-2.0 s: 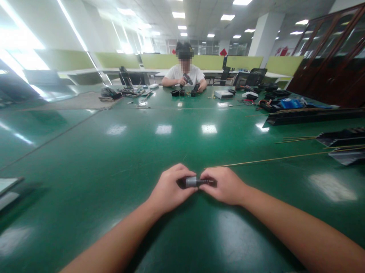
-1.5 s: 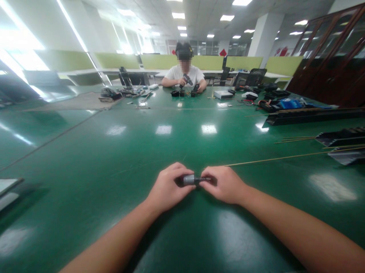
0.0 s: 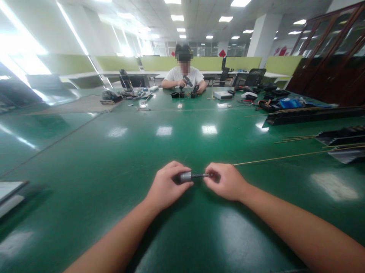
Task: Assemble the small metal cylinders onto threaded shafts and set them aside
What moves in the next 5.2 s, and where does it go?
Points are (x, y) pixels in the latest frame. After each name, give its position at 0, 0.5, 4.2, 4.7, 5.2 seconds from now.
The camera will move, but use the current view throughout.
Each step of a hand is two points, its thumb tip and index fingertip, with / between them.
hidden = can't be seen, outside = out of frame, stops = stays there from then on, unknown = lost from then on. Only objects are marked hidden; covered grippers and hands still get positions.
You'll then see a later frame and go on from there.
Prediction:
small metal cylinder with threaded shaft: (186, 177) (179, 168) hidden hidden hidden
left hand: (190, 182)/(192, 173) (186, 173)/(183, 164) unknown
right hand: (207, 180)/(207, 179) (210, 179)/(210, 178) (183, 202)/(175, 191) (183, 203)/(175, 190) (184, 194)/(178, 186)

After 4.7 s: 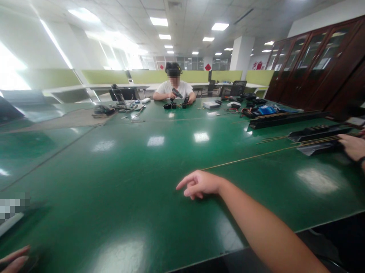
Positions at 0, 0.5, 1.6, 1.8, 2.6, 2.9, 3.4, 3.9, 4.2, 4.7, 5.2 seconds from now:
right hand: (184, 198)/(176, 191) (185, 191)/(179, 186) (195, 162)/(190, 176) (195, 162)/(189, 177) (192, 165)/(189, 180) (193, 165)/(189, 179) (190, 175)/(189, 179) (190, 188)/(188, 186) stops

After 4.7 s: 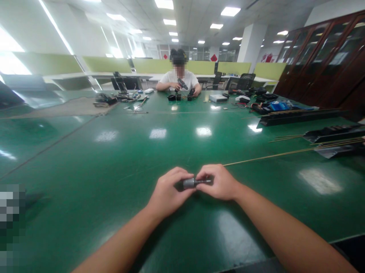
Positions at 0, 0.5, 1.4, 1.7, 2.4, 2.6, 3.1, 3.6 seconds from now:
small metal cylinder with threaded shaft: (189, 184) (189, 184) (186, 182) (186, 182) (183, 178) (182, 178) stops
left hand: (195, 187)/(195, 179) (195, 188)/(194, 180) (192, 186)/(192, 178) (191, 186)/(191, 178) (189, 182)/(189, 175) (188, 182)/(188, 173) stops
right hand: (198, 187)/(197, 184) (199, 187)/(198, 185) (198, 187)/(199, 183) (198, 185)/(198, 182) (200, 181)/(200, 178) stops

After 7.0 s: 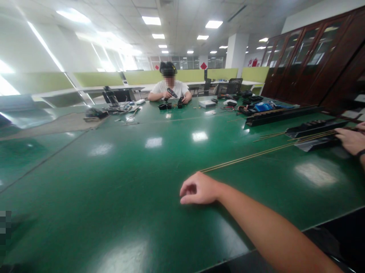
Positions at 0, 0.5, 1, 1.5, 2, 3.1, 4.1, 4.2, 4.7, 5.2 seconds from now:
small metal cylinder with threaded shaft: hidden hidden (125, 201) (180, 192) (177, 186) stops
right hand: (180, 206)/(181, 200) (181, 207)/(180, 200) (191, 174)/(191, 174) (196, 175)/(190, 174) (193, 180)/(187, 180) (190, 183)/(185, 183) (187, 189)/(183, 182) (187, 189)/(183, 183) (188, 187)/(184, 182) (188, 188)/(185, 185)

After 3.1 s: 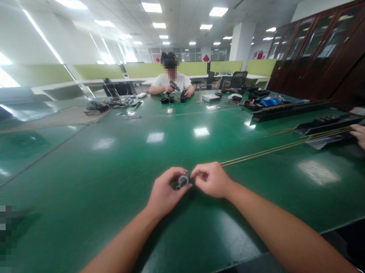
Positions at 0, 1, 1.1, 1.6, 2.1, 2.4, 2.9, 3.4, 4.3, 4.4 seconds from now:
left hand: (190, 184)/(187, 176) (187, 184)/(188, 179) (187, 184)/(189, 178) (187, 183)/(185, 179) (188, 185)/(184, 181) (189, 183)/(185, 181) (189, 183)/(184, 180) (186, 183)/(183, 180) (182, 181)/(180, 177) (182, 181)/(179, 176)

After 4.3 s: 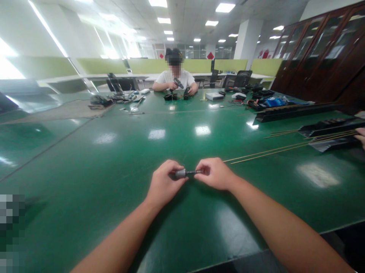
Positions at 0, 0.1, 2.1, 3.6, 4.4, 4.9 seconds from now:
left hand: (185, 177)/(182, 172) (184, 177)/(182, 172) (146, 200)/(149, 192) unknown
right hand: (197, 176)/(198, 175) (197, 176)/(198, 174) (196, 178)/(198, 177) (196, 187)/(195, 183) stops

